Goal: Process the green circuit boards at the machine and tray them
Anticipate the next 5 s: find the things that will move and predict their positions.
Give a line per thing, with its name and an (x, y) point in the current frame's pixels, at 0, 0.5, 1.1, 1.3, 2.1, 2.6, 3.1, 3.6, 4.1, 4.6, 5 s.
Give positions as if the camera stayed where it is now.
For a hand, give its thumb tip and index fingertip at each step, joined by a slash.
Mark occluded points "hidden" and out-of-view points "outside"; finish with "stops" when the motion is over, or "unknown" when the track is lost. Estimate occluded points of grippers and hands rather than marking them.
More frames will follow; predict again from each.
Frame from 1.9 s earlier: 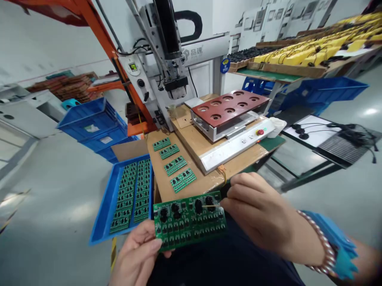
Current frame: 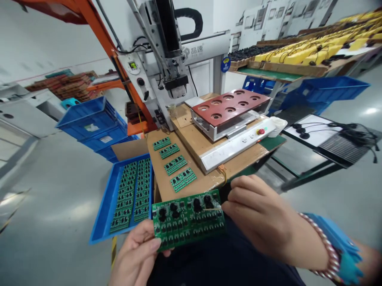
thin wooden stick: (213, 210) (209, 210) (212, 211) (214, 209) (214, 205) (214, 202) (214, 204) (213, 212) (214, 209) (211, 207) (215, 205)
left hand: (161, 237)/(162, 234) (161, 238)/(162, 239) (161, 238)/(160, 239) (160, 238)/(160, 237) (161, 239)/(162, 240) (162, 242)/(164, 242) (161, 240)/(161, 243) (161, 238)/(160, 239) (162, 240)/(161, 241) (164, 243)/(159, 250) (164, 243)/(162, 247)
right hand: (233, 213)/(224, 215) (230, 214)/(220, 215) (232, 215)/(223, 217) (235, 213)/(225, 215) (237, 208)/(225, 210) (236, 206)/(229, 211) (239, 209)/(234, 217) (238, 216)/(224, 218) (238, 212)/(225, 214) (235, 212)/(222, 213) (238, 210)/(227, 212)

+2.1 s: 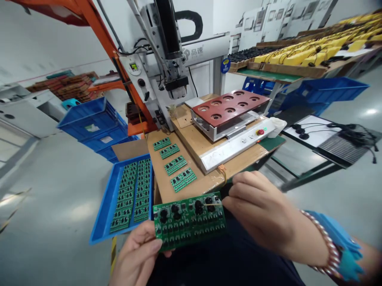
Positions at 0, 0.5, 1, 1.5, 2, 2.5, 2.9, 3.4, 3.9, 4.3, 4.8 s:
green circuit board: (189, 220) (191, 222) (190, 221) (189, 220) (190, 221) (191, 222) (191, 223) (190, 221) (198, 222) stops
thin wooden stick: (214, 204) (214, 201) (214, 203) (213, 211) (214, 207) (211, 206) (215, 204) (215, 207) (201, 216) (200, 213) (195, 219)
left hand: (162, 238)/(162, 238) (163, 240)/(164, 241) (161, 238)/(161, 241) (161, 236)/(160, 237) (162, 238)/(162, 240) (164, 241)/(159, 248) (164, 242)/(162, 246) (164, 239)/(162, 237) (173, 243)/(171, 236) stops
right hand: (236, 206)/(224, 209) (235, 204)/(228, 210) (238, 208)/(233, 216) (238, 214)/(224, 216) (237, 211)/(225, 212) (234, 210)/(221, 211) (238, 208)/(226, 211) (240, 213)/(228, 217) (223, 216)/(210, 220) (222, 214)/(208, 216) (216, 220)/(208, 222)

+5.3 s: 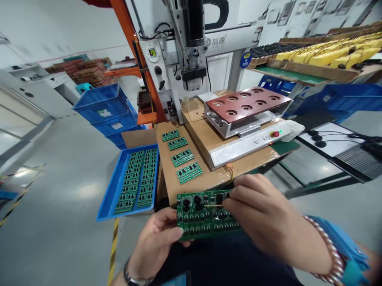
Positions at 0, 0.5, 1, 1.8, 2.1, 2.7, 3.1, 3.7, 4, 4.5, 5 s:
left hand: (183, 229)/(182, 222) (184, 232)/(183, 223) stops

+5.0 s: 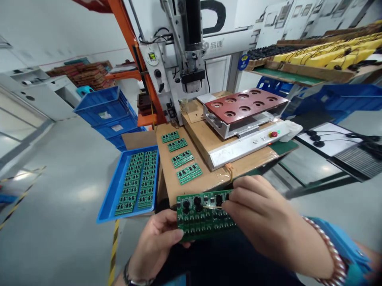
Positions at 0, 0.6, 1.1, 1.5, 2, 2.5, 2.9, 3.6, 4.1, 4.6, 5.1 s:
thin wooden stick: (213, 208) (209, 207) (209, 209) (213, 205) (212, 210) (203, 209) (201, 211) (203, 209) (202, 208) (204, 209) (206, 205)
left hand: (184, 232)/(184, 223) (185, 234)/(184, 224) (184, 233)/(183, 222) (183, 232)/(182, 223) (186, 231)/(183, 224) (189, 232)/(186, 225) (190, 235)/(189, 226) (190, 235)/(189, 225) (193, 236)/(193, 226) (191, 238)/(192, 227) (191, 238)/(190, 228)
right hand: (235, 212)/(223, 213) (229, 212)/(221, 214) (229, 214)/(220, 214) (235, 209)/(222, 211) (234, 212)/(222, 216) (223, 212)/(217, 217) (221, 217)/(216, 219) (223, 212)/(217, 215) (222, 212)/(219, 217) (224, 213)/(217, 216) (227, 209)/(219, 213)

